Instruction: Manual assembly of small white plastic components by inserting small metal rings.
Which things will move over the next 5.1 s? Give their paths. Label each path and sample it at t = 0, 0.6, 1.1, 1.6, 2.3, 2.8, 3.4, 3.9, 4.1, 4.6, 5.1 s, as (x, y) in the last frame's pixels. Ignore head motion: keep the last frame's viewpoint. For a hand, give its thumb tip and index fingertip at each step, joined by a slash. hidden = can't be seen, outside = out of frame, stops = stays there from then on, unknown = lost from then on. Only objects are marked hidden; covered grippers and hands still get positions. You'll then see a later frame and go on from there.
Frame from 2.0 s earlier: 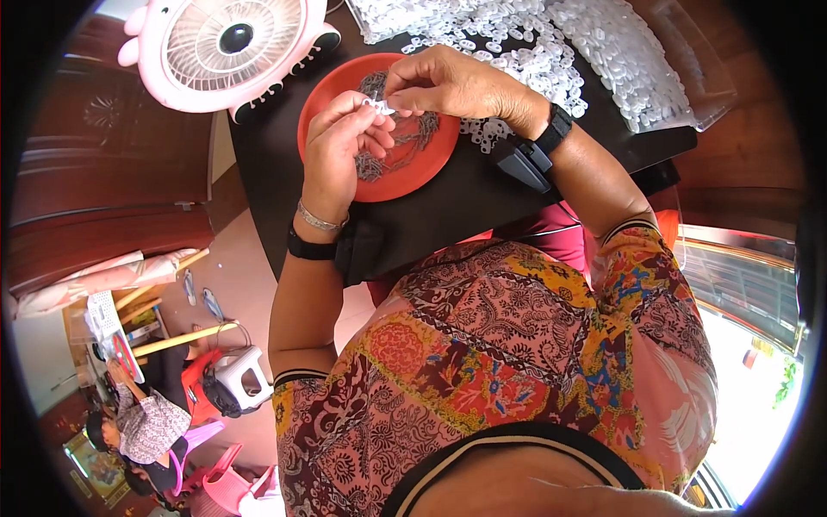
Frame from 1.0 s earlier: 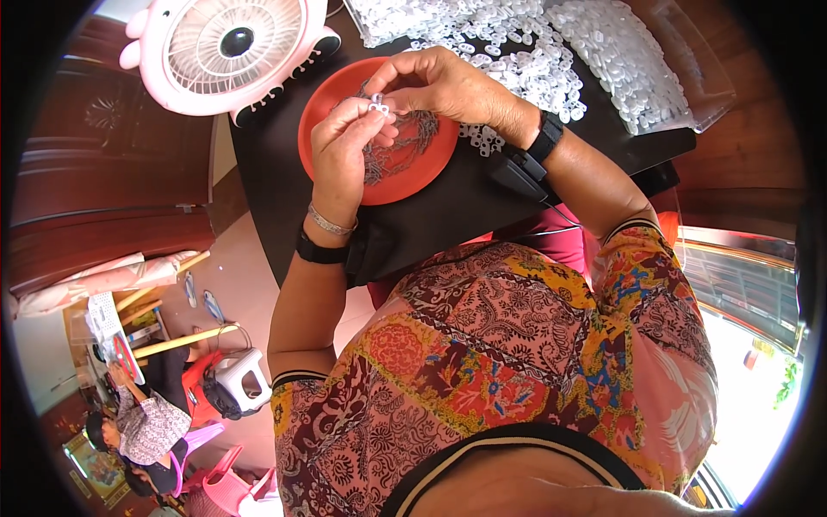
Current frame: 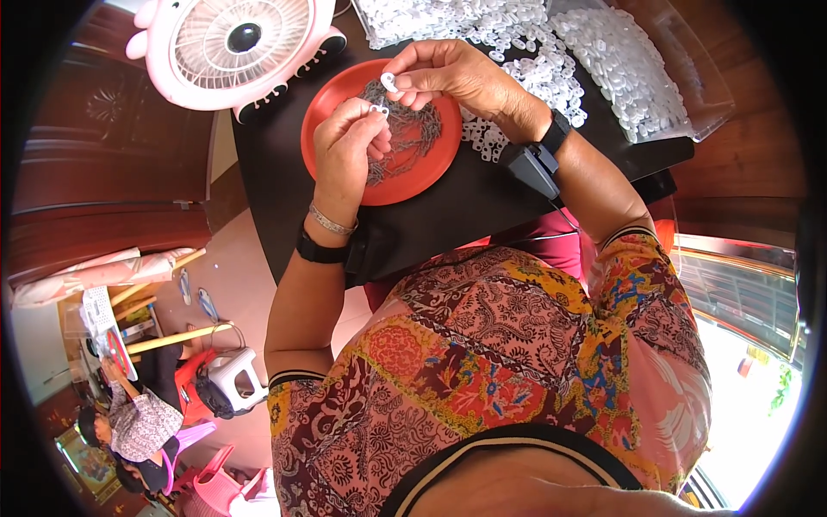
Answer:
white plastic oval cover: (389, 81) (387, 95) (380, 101) (379, 107) (384, 111) (379, 104) hidden hidden hidden hidden hidden
left hand: (379, 113)/(385, 122) (378, 115)/(383, 132) (378, 114)/(388, 125) (372, 107)/(390, 113) (366, 109)/(388, 117) (363, 106)/(385, 115) (356, 105)/(375, 112) (363, 101)/(382, 111) (363, 102)/(382, 110) (383, 105)/(392, 112) (373, 106)/(379, 119)
right hand: (401, 80)/(387, 78) (395, 96)/(385, 91) (391, 114)/(379, 100) (390, 129)/(379, 104) (383, 129)/(375, 107) (390, 110)/(380, 94) (494, 62)/(495, 52) (484, 65)/(485, 61) (481, 59)/(485, 54) (385, 94)/(383, 99) (384, 104)/(381, 106)

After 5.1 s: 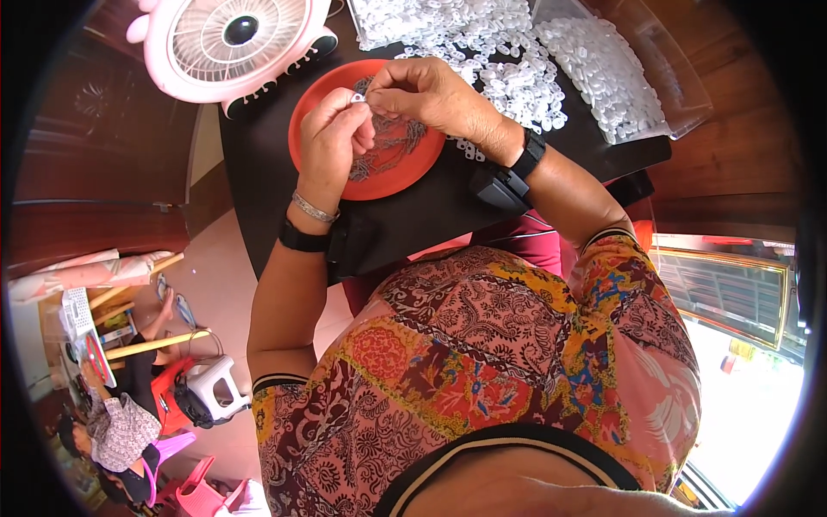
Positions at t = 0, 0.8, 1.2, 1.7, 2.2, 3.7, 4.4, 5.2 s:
white plastic base piece: (358, 98) (346, 100) (332, 96) (327, 90) (337, 93) (345, 99) (336, 95) (335, 95)
left hand: (362, 103)/(367, 116) (342, 103)/(356, 115) (321, 99)/(340, 104) (321, 94)/(340, 100) (332, 94)/(349, 103) (342, 100)/(354, 113) (333, 97)/(345, 107) (331, 97)/(346, 107)
right hand: (372, 102)/(369, 104) (523, 476)/outside (380, 257)/(374, 274) (390, 116)/(389, 111) (383, 114)/(375, 103) (373, 106)/(370, 104) (380, 160)/(379, 153) (387, 122)/(379, 114)

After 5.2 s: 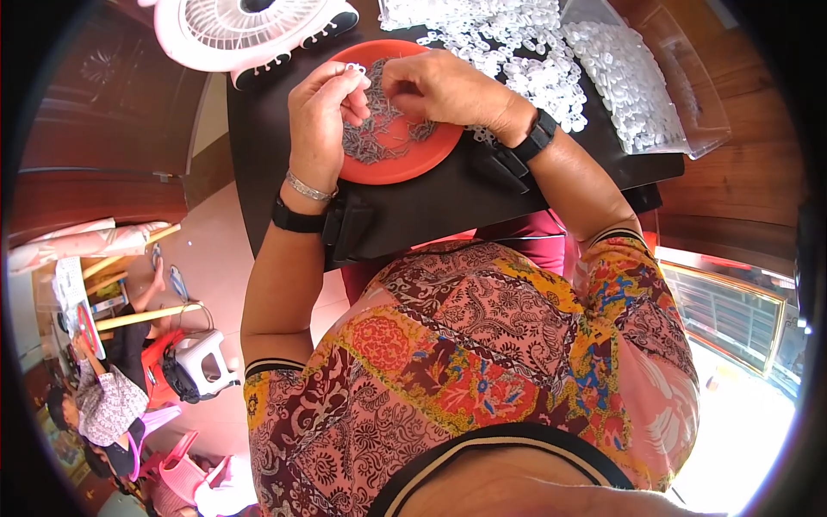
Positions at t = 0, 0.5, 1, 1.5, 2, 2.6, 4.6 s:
white plastic base piece: (355, 69) (357, 67) (367, 75) (370, 79) (373, 79) stops
left hand: (351, 70)/(365, 82) (355, 70)/(369, 80) (361, 77)/(375, 90) (368, 79)/(375, 98) (369, 80)/(382, 94) (375, 83)/(390, 95) (374, 83)/(379, 103)
right hand: (405, 101)/(398, 93) (395, 144)/(398, 136) (389, 76)/(378, 63) (388, 68)/(375, 57) (385, 66)/(375, 60) (386, 66)/(378, 59) (389, 70)/(384, 63)

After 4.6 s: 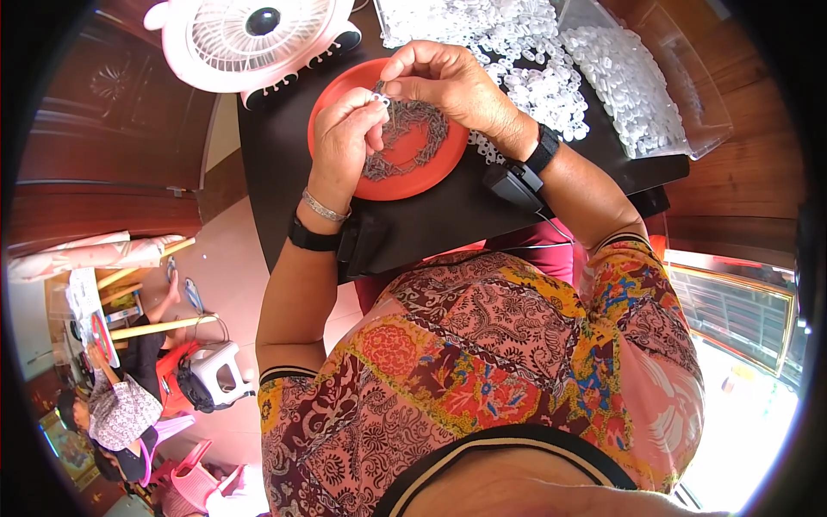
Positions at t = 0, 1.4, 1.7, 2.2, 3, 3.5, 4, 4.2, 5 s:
white plastic base piece: (381, 100) (374, 98) (363, 93) (371, 95) (373, 96) (379, 99) (379, 98) (374, 92) hidden
left hand: (378, 102)/(384, 121) (372, 101)/(377, 120) (359, 96)/(364, 117) (369, 98)/(371, 120) (371, 99)/(383, 114) (378, 104)/(387, 120) (377, 101)/(387, 118) (370, 101)/(384, 113) (365, 97)/(384, 103)
right hand: (392, 89)/(386, 82) (389, 84)/(376, 77) (486, 40)/(483, 39) (463, 50)/(463, 44) (398, 80)/(382, 73) (397, 84)/(383, 77) (389, 95)/(377, 86) (384, 103)/(373, 85) (381, 119)/(372, 93)

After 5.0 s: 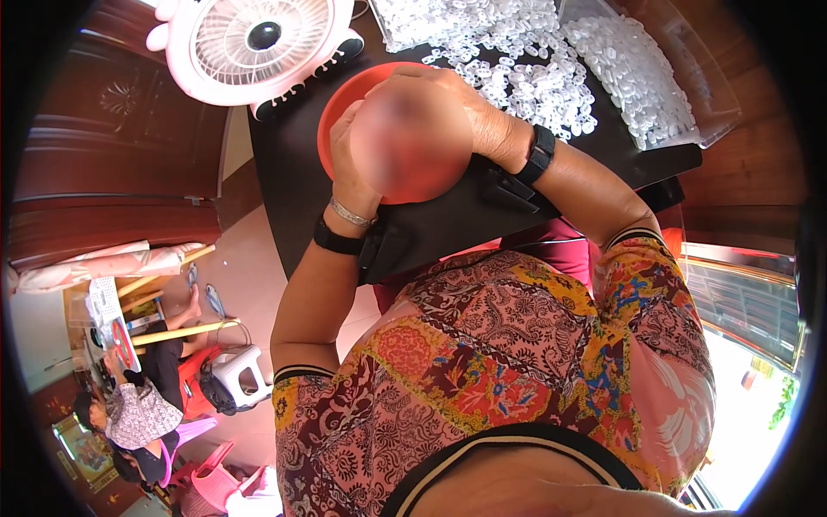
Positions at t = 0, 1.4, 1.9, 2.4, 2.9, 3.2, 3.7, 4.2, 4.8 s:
white plastic base piece: hidden hidden hidden (421, 94) (410, 117) (407, 121) (387, 106) (380, 105) (390, 107)
left hand: (371, 104)/(390, 109) (351, 97)/(377, 102) (362, 99)/(383, 108) (394, 108)/(411, 114) (409, 119)/(412, 129) (405, 120)/(404, 131) (382, 106)/(390, 115) (375, 105)/(387, 113) (383, 108)/(393, 120)
right hand: (388, 124)/(377, 99) outside (479, 79)/(477, 70) (432, 88)/(421, 87) (417, 113)/(410, 108) (418, 116)/(410, 109) (436, 128)/(431, 125) (427, 122)/(423, 114) (417, 104)/(410, 102)

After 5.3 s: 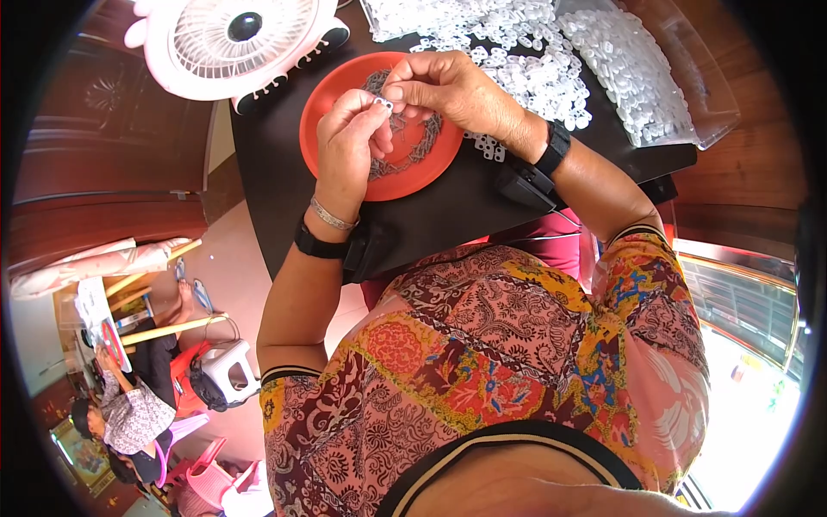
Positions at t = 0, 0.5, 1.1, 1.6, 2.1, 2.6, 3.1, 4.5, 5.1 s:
right hand: (392, 89)/(387, 95) (394, 85)/(390, 92) (390, 97)/(395, 105) (394, 90)/(396, 96) (390, 96)/(396, 102) (472, 31)/(474, 27) (467, 43)/(467, 37) (406, 86)/(393, 83) (407, 88)/(394, 87)

